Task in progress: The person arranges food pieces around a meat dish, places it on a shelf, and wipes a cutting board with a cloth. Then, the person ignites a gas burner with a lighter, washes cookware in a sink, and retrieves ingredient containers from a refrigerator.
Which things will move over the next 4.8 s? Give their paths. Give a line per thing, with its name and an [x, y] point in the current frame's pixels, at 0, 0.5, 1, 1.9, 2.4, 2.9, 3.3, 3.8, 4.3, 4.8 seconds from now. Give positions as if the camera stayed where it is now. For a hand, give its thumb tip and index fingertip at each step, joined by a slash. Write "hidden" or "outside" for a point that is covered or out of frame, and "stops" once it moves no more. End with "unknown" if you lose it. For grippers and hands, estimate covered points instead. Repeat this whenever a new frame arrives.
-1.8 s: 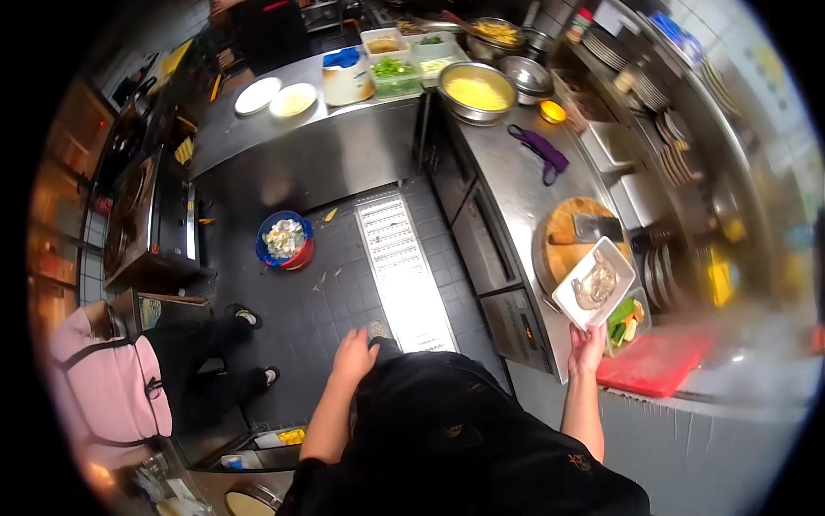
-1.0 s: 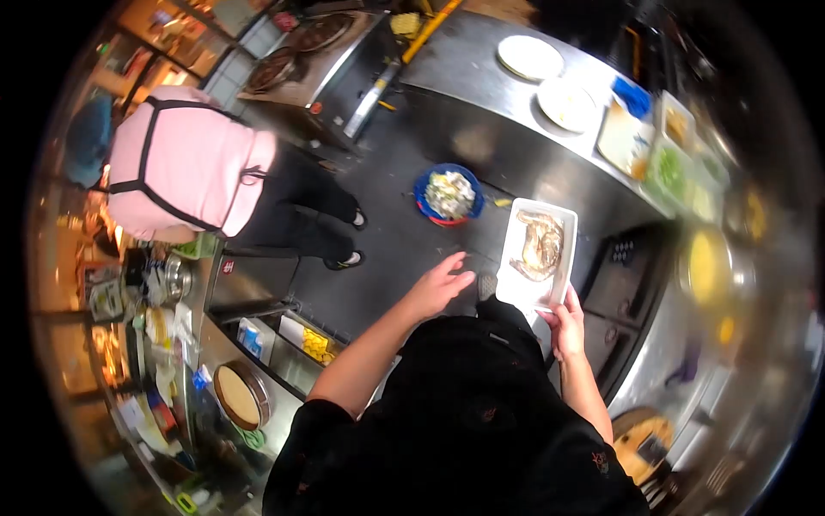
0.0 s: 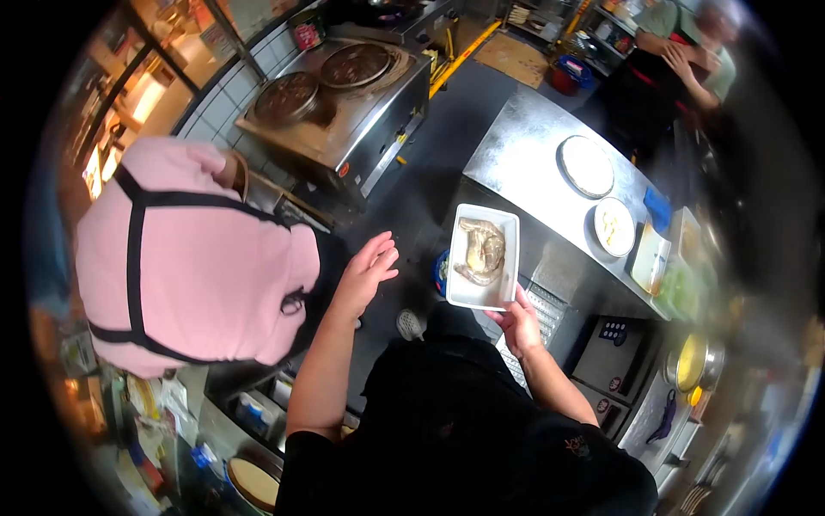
white rectangular tub of shrimp: [482, 257] [465, 204] [572, 310] [649, 438] stops
left hand: [393, 251]/[391, 235] [374, 210]/[381, 202] [479, 277]/[481, 272] [584, 412]/[573, 399] [613, 401]/[609, 395] [624, 440]/[620, 432] [621, 457]/[620, 446] [619, 462]/[617, 453] [618, 467]/[616, 456] [624, 473]/[625, 464]
right hand: [506, 305]/[508, 277] [490, 250]/[496, 226] [564, 361]/[578, 345] [643, 449]/[641, 451] [640, 502]/[639, 500] outside [644, 507]/[638, 510] [658, 501]/[647, 503] outside outside

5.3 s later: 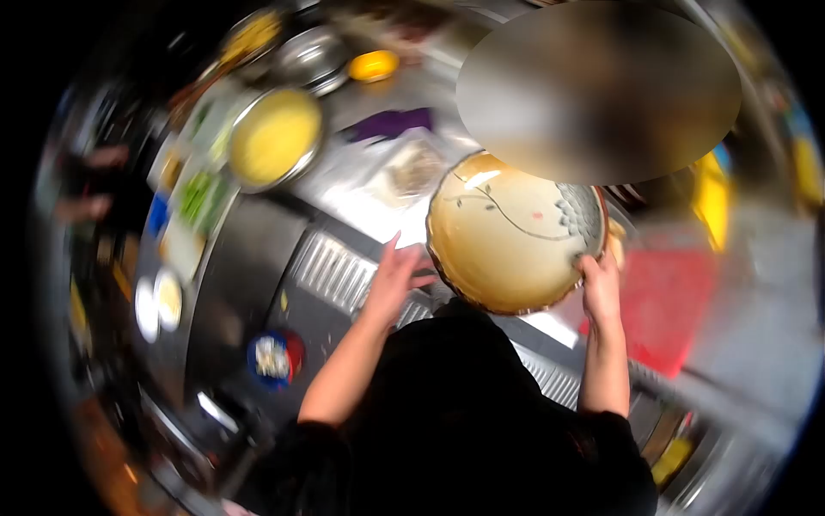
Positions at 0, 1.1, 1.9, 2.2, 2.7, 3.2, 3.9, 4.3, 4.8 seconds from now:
white rectangular tub of shrimp: [405, 174] [405, 174] [405, 174] [405, 174] [384, 203] [217, 367] [181, 467] [157, 451] [129, 413]
large tan ceramic dish with floral pattern: [517, 232] [170, 386] [163, 379] [162, 371] stops
left hand: [413, 253]/[403, 237] [195, 412]/[190, 412] [180, 393]/[183, 387] [208, 387]/[218, 385] [287, 422]/[292, 420] [238, 477]/[242, 472] [209, 502]/[207, 496] [183, 483]/[183, 478] [156, 459]/[159, 455]
right hand: [581, 260]/[580, 233] [226, 362]/[218, 352] [391, 305]/[401, 300] [386, 227]/[384, 234] [397, 238]/[389, 235] [243, 386]/[241, 375] [193, 464]/[191, 460] [167, 444]/[165, 441] [139, 413]/[138, 409]

